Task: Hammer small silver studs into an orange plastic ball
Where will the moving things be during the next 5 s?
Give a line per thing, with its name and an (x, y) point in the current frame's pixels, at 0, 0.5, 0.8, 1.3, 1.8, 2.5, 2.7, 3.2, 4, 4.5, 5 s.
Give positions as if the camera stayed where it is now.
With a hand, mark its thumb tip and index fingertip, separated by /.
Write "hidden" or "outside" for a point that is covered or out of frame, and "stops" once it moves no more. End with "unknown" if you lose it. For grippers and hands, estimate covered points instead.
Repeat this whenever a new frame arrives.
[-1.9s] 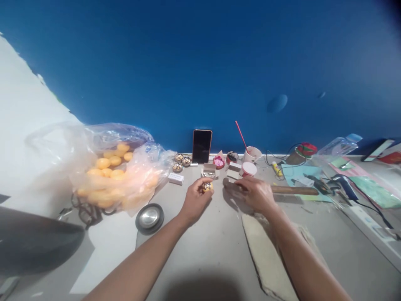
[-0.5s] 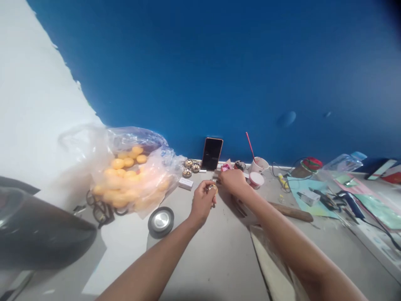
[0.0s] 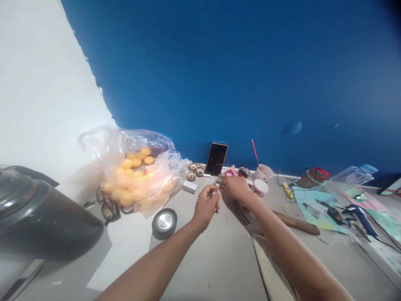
orange ball with silver studs: (214, 193) (216, 193) (216, 193) (216, 193) (216, 197) (218, 198) (218, 199) (219, 194) (225, 201) stops
small silver stud: hidden hidden hidden (225, 182) (225, 193) (225, 196) (225, 198) (226, 195) (230, 200) stops
left hand: (221, 192)/(219, 190) (221, 192)/(219, 190) (221, 192)/(220, 191) (222, 193)/(221, 189) (225, 195)/(224, 196) (225, 197)/(224, 198) (224, 199)/(225, 201) (227, 201)/(225, 192) (230, 203)/(232, 200) (230, 204)/(231, 197) (230, 202)/(230, 190)
right hand: (225, 184)/(226, 187) (228, 183)/(227, 187) (225, 185)/(225, 185) (226, 185)/(226, 191) (226, 194)/(228, 199) (229, 198)/(229, 202) (230, 201)/(229, 204) (228, 195)/(231, 204) (230, 200)/(232, 210) (231, 199)/(232, 200) (230, 202)/(231, 202)

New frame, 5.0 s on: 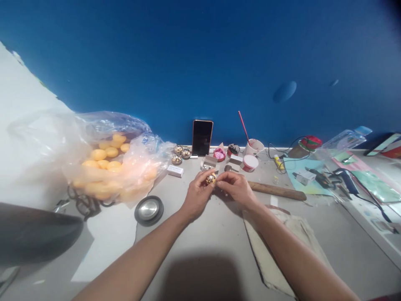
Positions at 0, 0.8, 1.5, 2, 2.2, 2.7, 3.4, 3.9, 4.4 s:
left hand: (217, 183)/(217, 171) (217, 184)/(218, 171) (218, 184)/(218, 172) (219, 187)/(220, 173) (219, 186)/(218, 172) (218, 184)/(217, 175) (211, 176)/(217, 174) (214, 181)/(211, 170) (214, 186)/(211, 173)
right hand: (216, 183)/(217, 183) (216, 182)/(218, 184) (216, 182)/(219, 184) (216, 184)/(219, 185) (216, 183)/(221, 184) (215, 187)/(219, 186) (217, 185)/(220, 185) (237, 188)/(236, 181) (234, 175)/(234, 172)

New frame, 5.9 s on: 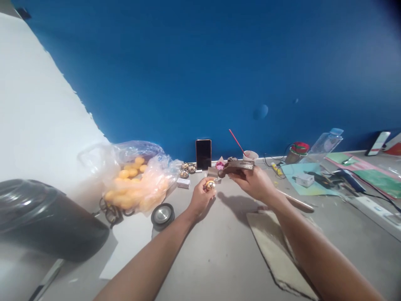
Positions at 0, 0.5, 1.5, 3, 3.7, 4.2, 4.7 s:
claw hammer with wooden handle: (266, 186) (259, 193) (265, 198) (267, 193) stops
left hand: (216, 192)/(216, 180) (221, 191)/(219, 186) (224, 192)/(220, 189) (213, 184)/(214, 177) (210, 179)/(211, 178) (209, 177)/(212, 180) (213, 179)/(213, 179)
right hand: (231, 174)/(231, 170) (226, 181)/(228, 181) (226, 182)/(226, 181) (237, 193)/(236, 189) (230, 178)/(231, 181) (227, 182)/(226, 184) (227, 182)/(227, 184)

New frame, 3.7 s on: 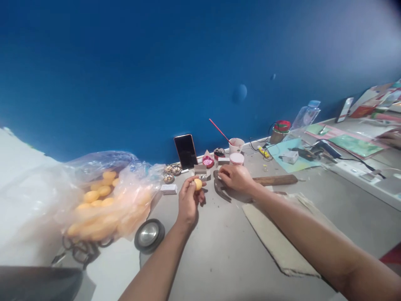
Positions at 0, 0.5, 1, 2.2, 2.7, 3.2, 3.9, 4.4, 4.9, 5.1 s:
small silver stud: hidden hidden hidden hidden hidden (199, 171) (204, 187) (202, 185) (207, 175) (207, 176)
left hand: (196, 181)/(198, 178) (195, 179)/(199, 180) (200, 180)/(200, 179) (190, 176)/(193, 176) (189, 176)/(194, 177) (194, 180)/(195, 181) (204, 185)/(203, 190) (203, 183)/(204, 189) (205, 186)/(201, 176) (204, 185)/(201, 175)
right hand: (219, 173)/(220, 176) (216, 178)/(216, 179) (216, 178)/(216, 180) (202, 175)/(203, 177) (201, 173)/(201, 174) (202, 173)/(201, 176) (206, 187)/(204, 190) (204, 184)/(202, 186) (207, 175)/(207, 176) (207, 174)/(208, 176)

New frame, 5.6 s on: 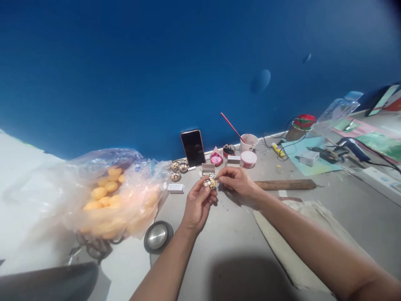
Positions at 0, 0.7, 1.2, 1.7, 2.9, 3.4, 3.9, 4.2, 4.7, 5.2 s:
left hand: (212, 187)/(209, 176) (208, 184)/(210, 178) (216, 190)/(210, 179) (210, 187)/(210, 179) (212, 188)/(209, 178) (215, 189)/(209, 177) (219, 191)/(211, 182) (219, 191)/(211, 180) (216, 189)/(210, 179) (216, 188)/(209, 178)

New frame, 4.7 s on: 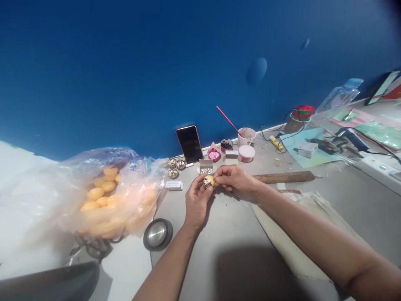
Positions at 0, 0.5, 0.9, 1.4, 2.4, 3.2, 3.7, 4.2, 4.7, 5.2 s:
claw hammer with wooden handle: (266, 178) (266, 178) (266, 178) (266, 178) (266, 178) (266, 178) (266, 178) (266, 178) (269, 181) (274, 187)
right hand: (213, 180)/(214, 181) (213, 181)/(214, 180) (214, 181)/(214, 180) (213, 182)/(214, 181) (214, 183)/(215, 183) (216, 185)/(216, 184) (214, 182)/(217, 182) (213, 180)/(217, 181) (238, 182)/(232, 175) (236, 178)/(236, 174)

